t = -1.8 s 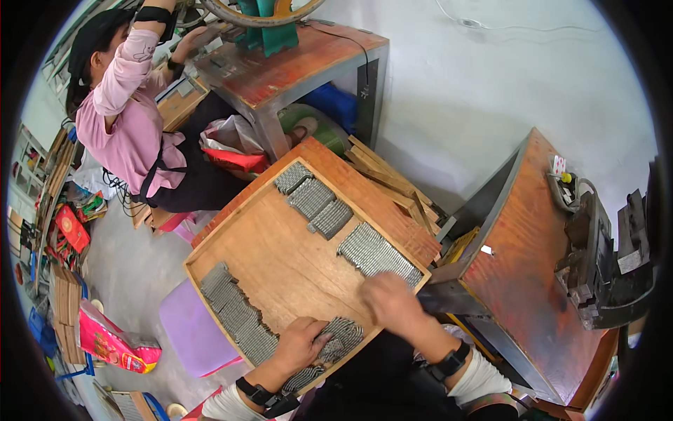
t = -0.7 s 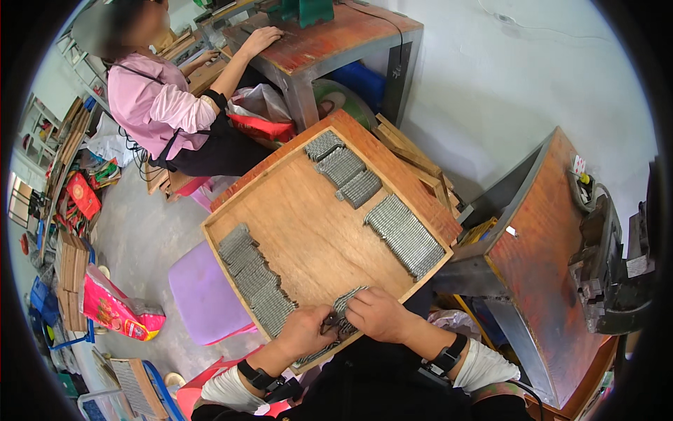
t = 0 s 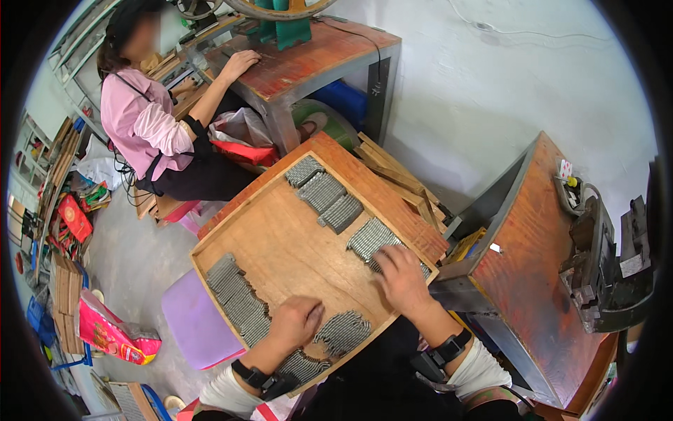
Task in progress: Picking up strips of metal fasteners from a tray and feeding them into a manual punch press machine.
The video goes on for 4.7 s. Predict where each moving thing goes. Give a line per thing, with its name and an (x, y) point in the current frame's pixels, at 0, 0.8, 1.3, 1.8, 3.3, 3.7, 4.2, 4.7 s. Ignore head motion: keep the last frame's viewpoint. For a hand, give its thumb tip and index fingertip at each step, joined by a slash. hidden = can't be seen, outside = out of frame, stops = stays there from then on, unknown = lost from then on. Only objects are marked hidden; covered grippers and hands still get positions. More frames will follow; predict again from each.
bundle of metal link strips: (342, 330) (342, 330) (342, 330) (342, 330) (335, 321) (329, 310) (328, 307) (322, 299)
left hand: (322, 308)/(321, 302) (362, 247)/(354, 222) (366, 252)/(363, 239) (371, 254)/(365, 243) (332, 330)/(326, 302) (329, 325)/(316, 298) (325, 321)/(320, 299) (317, 315)/(311, 291)
right hand: (372, 285)/(372, 266) (364, 294)/(374, 250) (383, 280)/(397, 247) (382, 283)/(395, 251) (372, 319)/(371, 306) (429, 342)/(431, 330) (435, 359)/(439, 347) (441, 363)/(446, 350)

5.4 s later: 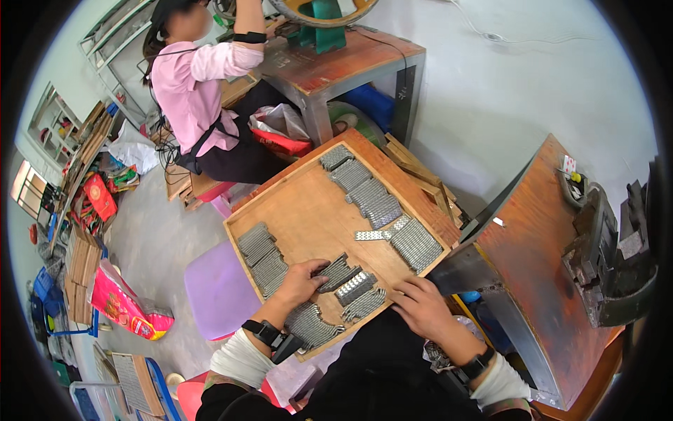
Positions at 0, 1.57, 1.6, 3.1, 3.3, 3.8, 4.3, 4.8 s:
bundle of metal link strips: (336, 274) (438, 234) (466, 239) (538, 292) (536, 289) (532, 285) (596, 230) (589, 243)
small dark flat pad: hidden (498, 351) (502, 351) (529, 318) (524, 315) (551, 313) (543, 320) hidden
left hand: (328, 278)/(329, 262) (438, 257)/(427, 229) (465, 264)/(460, 233) (523, 300)/(541, 273) (525, 299)/(542, 268) (527, 290)/(529, 269) (595, 248)/(589, 225) (587, 228)/(593, 222)
right hand: (397, 311)/(393, 297) (495, 356)/(508, 341) (503, 356)/(517, 341) (531, 308)/(556, 276) (529, 306)/(554, 275) (537, 321)/(562, 295) (532, 326)/(549, 308) (582, 302)/(596, 294)

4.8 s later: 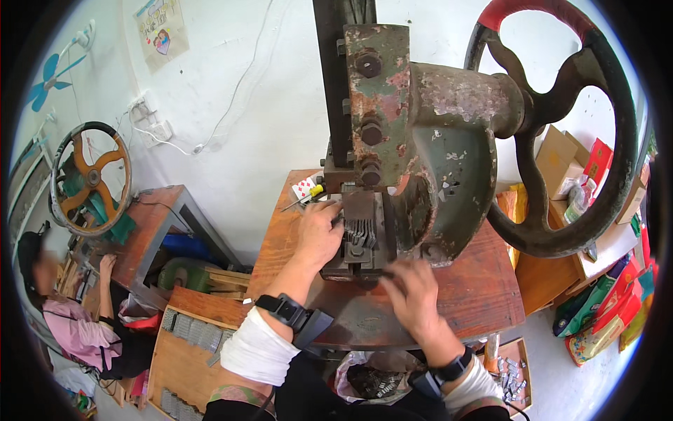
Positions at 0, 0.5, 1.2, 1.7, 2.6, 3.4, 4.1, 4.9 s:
right hand: (381, 282)/(388, 265) (355, 242)/(383, 215) (374, 241)/(385, 222) (369, 255)/(377, 216) (366, 242)/(382, 206) (370, 237)/(382, 213) (371, 240)/(388, 211) (368, 240)/(381, 207)

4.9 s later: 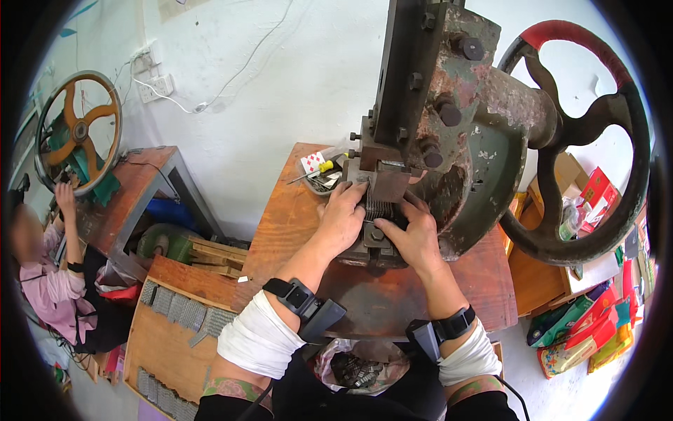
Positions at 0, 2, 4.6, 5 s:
bundle of metal link strips: (380, 210) (387, 212) (313, 277) (345, 296)
dark handwheel with red rim section: (574, 129) (577, 136) (525, 231) (525, 231)
small dark flat pad: hidden hidden (473, 331) (360, 325)
left hand: (356, 208)/(364, 184) (367, 214)/(370, 193) (314, 293)/(299, 269) (344, 314)/(322, 266)

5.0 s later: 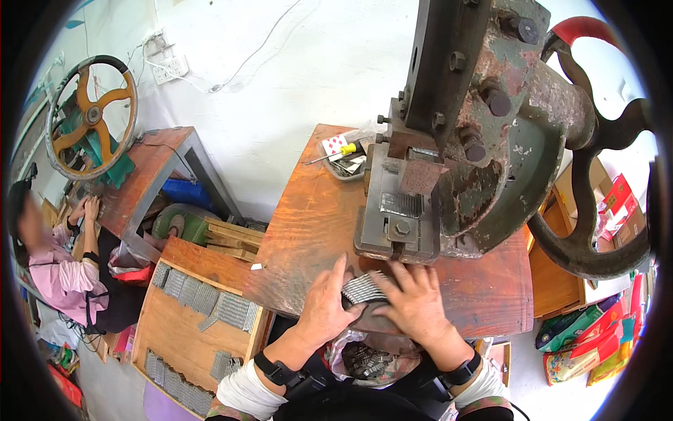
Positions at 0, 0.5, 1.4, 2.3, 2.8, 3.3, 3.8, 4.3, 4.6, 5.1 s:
bundle of metal link strips: (364, 287) (376, 285) (240, 311) (239, 308) (236, 308) (241, 305) (235, 311) stops
bundle of metal link strips: (224, 365) (224, 365) (224, 365) (224, 365) (224, 365) (214, 361) (205, 356) (197, 352) (194, 351) (200, 360)
small dark flat pad: (376, 319) (427, 296) (432, 302) (436, 302) (436, 301) (432, 302) (431, 303) hidden hidden hidden
left hand: (361, 306)/(342, 255) (385, 302)/(368, 277) (268, 337)/(267, 332) (250, 321)/(234, 301) (258, 323)/(250, 315) (252, 317)/(252, 314) (250, 328)/(241, 320) (205, 363)/(198, 351) (212, 358)/(204, 345) (224, 367)/(215, 355)
right hand: (378, 314)/(373, 276) (415, 303)/(421, 279) (427, 304)/(429, 293) (434, 300)/(433, 291) (433, 300)/(432, 291) (429, 301)/(429, 292) (429, 302)/(429, 293) (380, 333)/(371, 329) (229, 360)/(220, 355) (239, 364)/(233, 364)

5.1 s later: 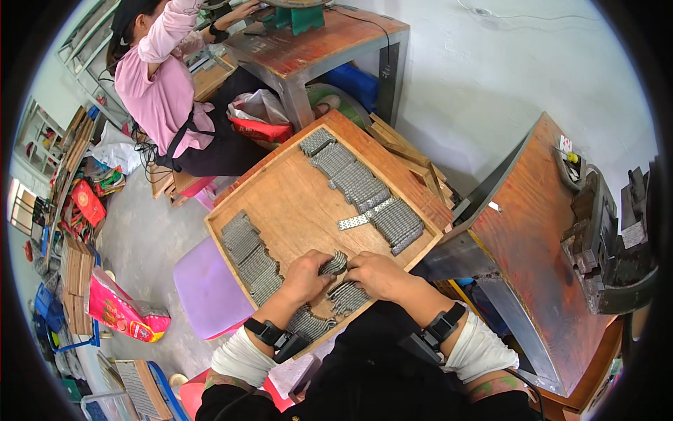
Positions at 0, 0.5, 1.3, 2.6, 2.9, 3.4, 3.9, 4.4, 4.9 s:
bundle of metal link strips: (333, 264) (344, 275) (349, 277) (603, 298) (597, 306) (638, 291) (636, 265) (642, 263) (631, 250)
small dark flat pad: hidden hidden hidden (550, 339) (527, 313) (548, 313) (544, 324) hidden hidden
left hand: (334, 278)/(331, 260) (340, 290)/(336, 262) (341, 287)/(335, 261) (500, 288)/(513, 261) (525, 299)/(548, 274) (540, 266)/(541, 235) (596, 226)/(594, 210) (588, 215)/(596, 202) (586, 217)/(593, 201)
right hand: (356, 284)/(348, 280) (414, 306)/(413, 293) (420, 319)/(420, 306) (531, 345)/(546, 327) (519, 315)/(559, 276) (537, 317)/(556, 296) (533, 330)/(550, 314) (593, 260)/(607, 255) (592, 237)/(611, 230)

